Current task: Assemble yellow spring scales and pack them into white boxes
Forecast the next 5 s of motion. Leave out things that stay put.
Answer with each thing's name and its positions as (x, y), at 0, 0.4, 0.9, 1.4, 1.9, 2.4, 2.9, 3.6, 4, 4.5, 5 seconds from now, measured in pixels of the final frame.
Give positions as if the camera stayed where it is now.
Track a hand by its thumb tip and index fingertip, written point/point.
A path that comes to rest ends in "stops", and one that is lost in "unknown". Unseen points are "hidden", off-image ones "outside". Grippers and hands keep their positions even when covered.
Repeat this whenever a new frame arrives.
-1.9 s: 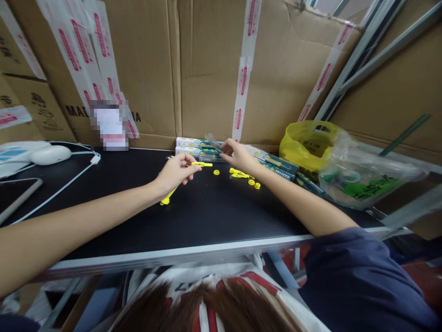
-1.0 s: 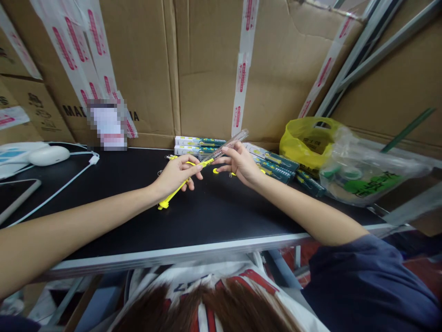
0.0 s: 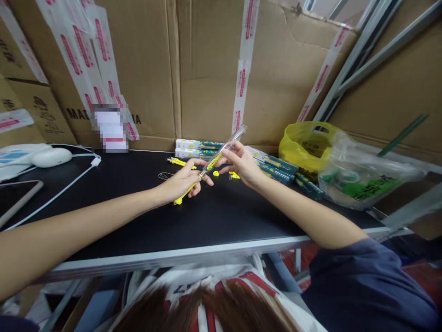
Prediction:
yellow spring scale inner rod with spring: (200, 177) (204, 172) (207, 168) (213, 162) (225, 148) (226, 149) (226, 150) (228, 153) (229, 155) (228, 158) (225, 158)
clear plastic scale tube: (225, 148) (225, 148) (230, 146) (236, 139) (250, 126) (248, 127) (247, 130) (234, 149) (229, 155) (226, 160) (224, 158)
left hand: (202, 178)/(205, 167) (206, 171)/(209, 160) (208, 169)/(208, 156) (210, 168)/(207, 166) (208, 177)/(200, 175) (209, 177)/(201, 180) (204, 178)/(200, 181) (204, 177)/(199, 181) (203, 180)/(200, 182) (202, 183)/(198, 186) (205, 181)/(200, 183)
right hand: (222, 150)/(225, 149) (222, 150)/(223, 149) (214, 162)/(207, 156) (219, 152)/(212, 148) (232, 136)/(227, 135) (230, 137)/(226, 135) (230, 137)/(230, 143) (215, 156)/(217, 160) (211, 164)/(212, 168) (208, 169)/(209, 174) (209, 168)/(209, 174)

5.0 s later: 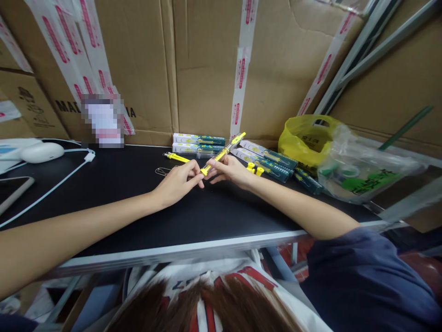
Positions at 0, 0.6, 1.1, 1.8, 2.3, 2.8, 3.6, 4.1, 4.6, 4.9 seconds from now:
yellow spring scale inner rod with spring: (224, 152) (226, 153) (213, 151) (202, 154) (197, 146) (198, 147) (198, 149) stops
clear plastic scale tube: (223, 153) (224, 155) (210, 152) (200, 154) (195, 146) (196, 147) (196, 149) stops
left hand: (204, 176)/(199, 178) (208, 172)/(203, 175) (194, 157)/(191, 166) (185, 149)/(181, 157) (175, 144)/(172, 151) (176, 145)/(174, 152) (177, 146)/(174, 153) stops
right hand: (207, 163)/(208, 169) (204, 167)/(205, 171) (222, 139)/(220, 149) (232, 176)/(228, 172) (224, 160)/(227, 156) (224, 149)/(230, 144) (222, 151)/(228, 146) stops

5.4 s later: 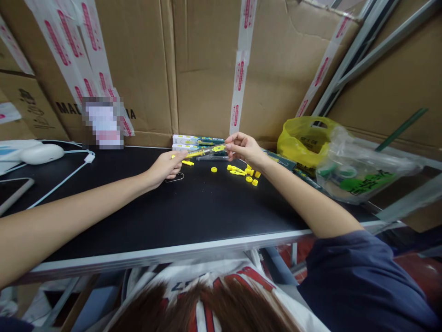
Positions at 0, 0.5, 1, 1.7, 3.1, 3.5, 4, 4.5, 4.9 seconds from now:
yellow end cap sleeve: (249, 166) (249, 166) (250, 164) (232, 149) (231, 146) (232, 141) (230, 141) (229, 151) (229, 149)
right hand: (225, 146)/(228, 143) (237, 148)/(241, 152) (249, 168)/(246, 165) (231, 144)/(234, 146) (231, 146)/(232, 143) (231, 147)/(232, 141) (230, 144)/(232, 140) (227, 142)/(225, 151) (228, 141)/(225, 150)

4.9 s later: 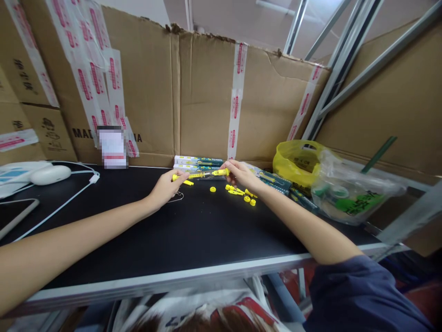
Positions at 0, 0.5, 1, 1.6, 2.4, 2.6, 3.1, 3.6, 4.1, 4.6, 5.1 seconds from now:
yellow spring scale inner rod with spring: (202, 174) (201, 175) (198, 179) (197, 179) (197, 180) (196, 181) (197, 181) (200, 176) stops
left hand: (189, 174)/(183, 180) (191, 174)/(190, 188) (196, 180)/(190, 187) (196, 182)/(192, 185) (195, 182)/(188, 185) (189, 175)/(187, 183) (183, 170)/(186, 179) (171, 162)/(190, 174) (188, 173)/(189, 176) (188, 175)/(185, 178) (178, 163)/(182, 177)
right hand: (225, 163)/(222, 171) (223, 166)/(224, 164) (222, 169)/(223, 165) (222, 167)/(222, 165) (224, 175)/(223, 167) (221, 177)/(223, 170) (220, 179)/(223, 172) (225, 172)/(225, 169) (225, 176)/(227, 167) (223, 179)/(227, 171) (222, 179)/(226, 172)

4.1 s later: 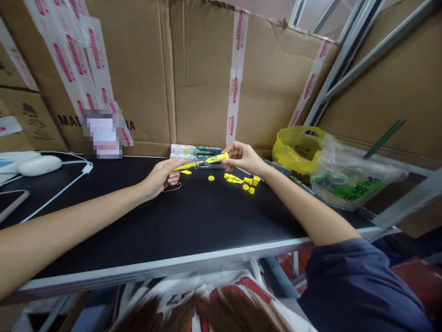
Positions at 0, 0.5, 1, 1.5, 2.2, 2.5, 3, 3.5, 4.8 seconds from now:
left hand: (185, 161)/(187, 164) (186, 163)/(183, 167) (175, 151)/(180, 165) (174, 152)/(178, 163) (172, 158)/(174, 165) (182, 156)/(184, 165) stops
right hand: (224, 164)/(226, 155) (222, 166)/(226, 158) (221, 167)/(225, 159) (225, 165)/(226, 155) (217, 168)/(223, 157) (223, 156)/(229, 155) (222, 155)/(229, 160) (221, 164)/(223, 154) (222, 165)/(228, 160)

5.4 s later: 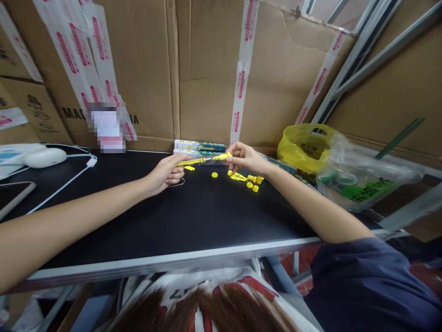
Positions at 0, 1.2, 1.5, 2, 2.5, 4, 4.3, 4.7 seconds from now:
yellow end cap sleeve: (226, 157) (228, 167) stops
yellow round nut: (256, 188) (256, 188) (256, 188) (255, 187) (237, 163) (232, 165) stops
right hand: (227, 161)/(229, 155) (226, 175)/(229, 162) (238, 169)/(238, 165) (257, 191)/(256, 187) (235, 166)/(237, 161) (233, 163)/(237, 168) stops

